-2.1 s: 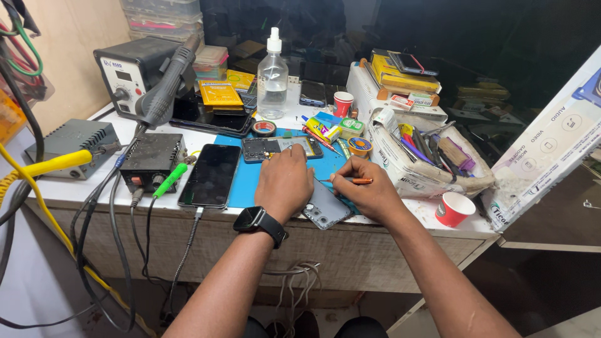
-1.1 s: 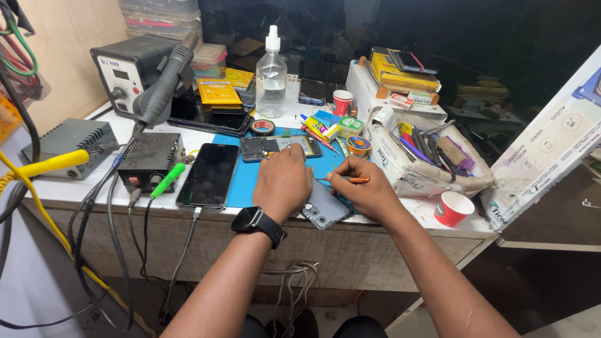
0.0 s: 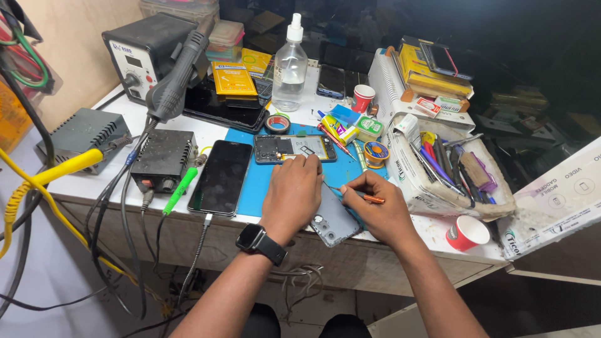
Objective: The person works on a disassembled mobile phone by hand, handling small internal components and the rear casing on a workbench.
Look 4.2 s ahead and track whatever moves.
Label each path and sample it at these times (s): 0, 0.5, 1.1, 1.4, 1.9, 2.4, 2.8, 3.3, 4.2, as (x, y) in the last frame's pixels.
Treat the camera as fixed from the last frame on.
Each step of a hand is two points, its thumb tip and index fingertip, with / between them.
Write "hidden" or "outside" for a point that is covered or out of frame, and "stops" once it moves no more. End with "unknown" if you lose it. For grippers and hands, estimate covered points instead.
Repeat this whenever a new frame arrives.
copper and black precision knife: (360, 195) (378, 189) (385, 190) (389, 189) (394, 192) (376, 197) (359, 204) stops
left hand: (321, 176)/(317, 172) (329, 191)/(332, 186) (326, 182)/(324, 180) (345, 177)/(331, 179) (361, 181)/(369, 177) (317, 172)/(304, 174) (319, 183)/(310, 170) stops
right hand: (345, 191)/(349, 192) (363, 182)/(367, 182) (371, 180)/(373, 181) (377, 178)/(378, 178) (380, 179)/(375, 183) (362, 192)/(359, 192) (347, 201)/(348, 201) stops

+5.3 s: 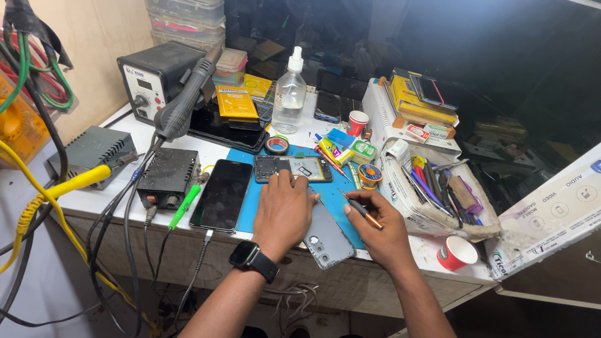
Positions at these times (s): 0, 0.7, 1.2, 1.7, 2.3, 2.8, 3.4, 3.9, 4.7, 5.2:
copper and black precision knife: (361, 209) (397, 198) (401, 201) (402, 202) (403, 201) (400, 202) (392, 206) (399, 205) (356, 217) (338, 201)
grey phone back cover: (321, 231) (348, 230) (348, 230) (348, 230) (348, 230) (348, 230) (348, 230) (348, 230) (339, 228) (337, 226)
left hand: (316, 196)/(304, 188) (346, 195)/(347, 194) (356, 194)/(355, 183) (356, 195)/(355, 190) (367, 194)/(366, 190) (359, 193)/(358, 199) (355, 186)/(352, 197) (345, 167)/(343, 179) (314, 197)/(303, 188) (304, 210)/(303, 175)
right hand: (347, 210)/(349, 199) (383, 199)/(380, 192) (387, 198)/(384, 191) (392, 198)/(385, 194) (396, 198)/(389, 192) (390, 201)/(384, 196) (378, 204)/(374, 197) (385, 202)/(384, 193) (337, 209)/(343, 203) (320, 209)/(333, 197)

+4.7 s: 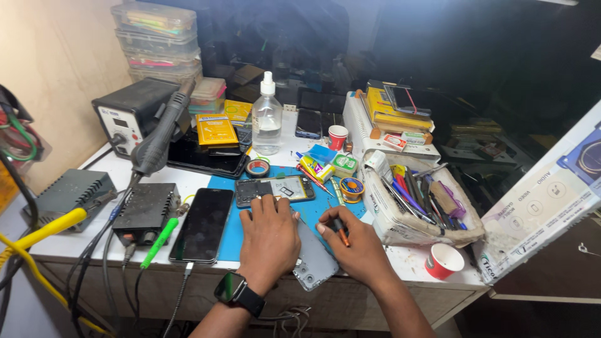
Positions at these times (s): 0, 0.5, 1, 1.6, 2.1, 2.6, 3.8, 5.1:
copper and black precision knife: (341, 233) (323, 217) (355, 209) (345, 233) (340, 234) stops
left hand: (296, 217)/(285, 209) (288, 230)/(284, 195) (286, 226)/(288, 198) (307, 230)/(299, 218) (315, 243)/(296, 217) stops
right hand: (321, 226)/(326, 220) (306, 228)/(318, 213) (343, 206)/(347, 202) (329, 231)/(330, 228) (326, 230)/(327, 232) (324, 232)/(327, 233) (322, 231)/(325, 232) (324, 227)/(327, 230)

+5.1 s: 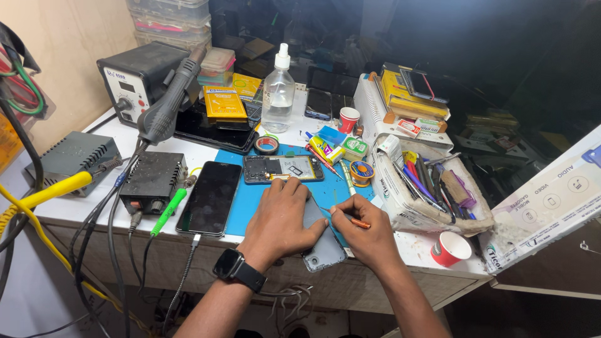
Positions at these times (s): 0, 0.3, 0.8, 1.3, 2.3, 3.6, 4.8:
left hand: (322, 225)/(304, 199) (322, 224)/(304, 198) (322, 224)/(305, 198) (322, 224)/(305, 198) (319, 218)/(306, 199) (305, 207)/(306, 200) (306, 209)/(305, 202)

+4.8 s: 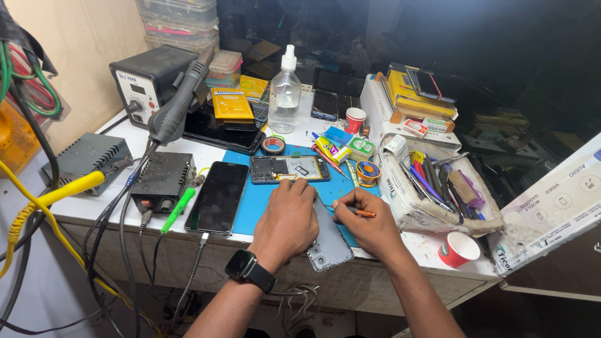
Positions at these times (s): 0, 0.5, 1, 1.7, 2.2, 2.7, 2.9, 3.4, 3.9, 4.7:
copper and black precision knife: (352, 210) (354, 208) (352, 209) (353, 209) (354, 211) (355, 210) (354, 209) (351, 208) (352, 208) (366, 202)
left hand: (311, 209)/(311, 202) (311, 208)/(311, 201) (311, 209)/(311, 202) (311, 209)/(311, 202) (311, 208)/(310, 202) (311, 208)/(311, 201) (311, 209)/(310, 202) (311, 208)/(311, 201) (311, 208)/(310, 202) (320, 206)/(316, 181)
right hand: (336, 204)/(338, 208) (338, 204)/(339, 207) (336, 203)/(338, 207) (336, 204)/(339, 209) (336, 204)/(339, 209) (335, 205)/(338, 209) (336, 203)/(339, 208) (336, 204)/(338, 208) (335, 204)/(338, 208) (352, 195)/(350, 196)

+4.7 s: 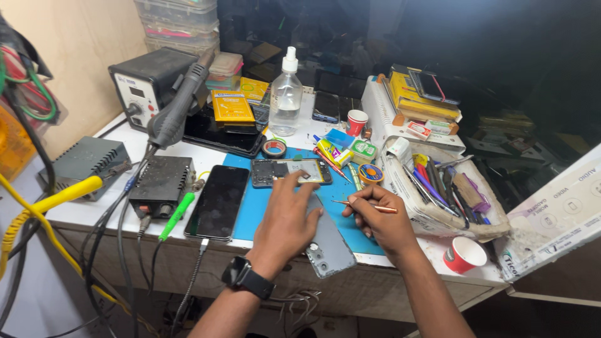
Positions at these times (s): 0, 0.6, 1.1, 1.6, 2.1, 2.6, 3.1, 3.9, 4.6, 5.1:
copper and black precision knife: (367, 206) (381, 204) (423, 202) (417, 183) (354, 211) (353, 213) stops
left hand: (320, 210)/(316, 185) (328, 195)/(331, 191) (356, 164)/(352, 177) (338, 114)/(373, 144) (318, 206)/(312, 189) (310, 206)/(311, 197) (312, 208)/(315, 201) stops
right hand: (353, 199)/(351, 199) (366, 195)/(365, 197) (423, 182)/(404, 172) (443, 181)/(404, 163) (340, 209)/(341, 205) (338, 210)/(341, 211) (342, 210)/(346, 214) stops

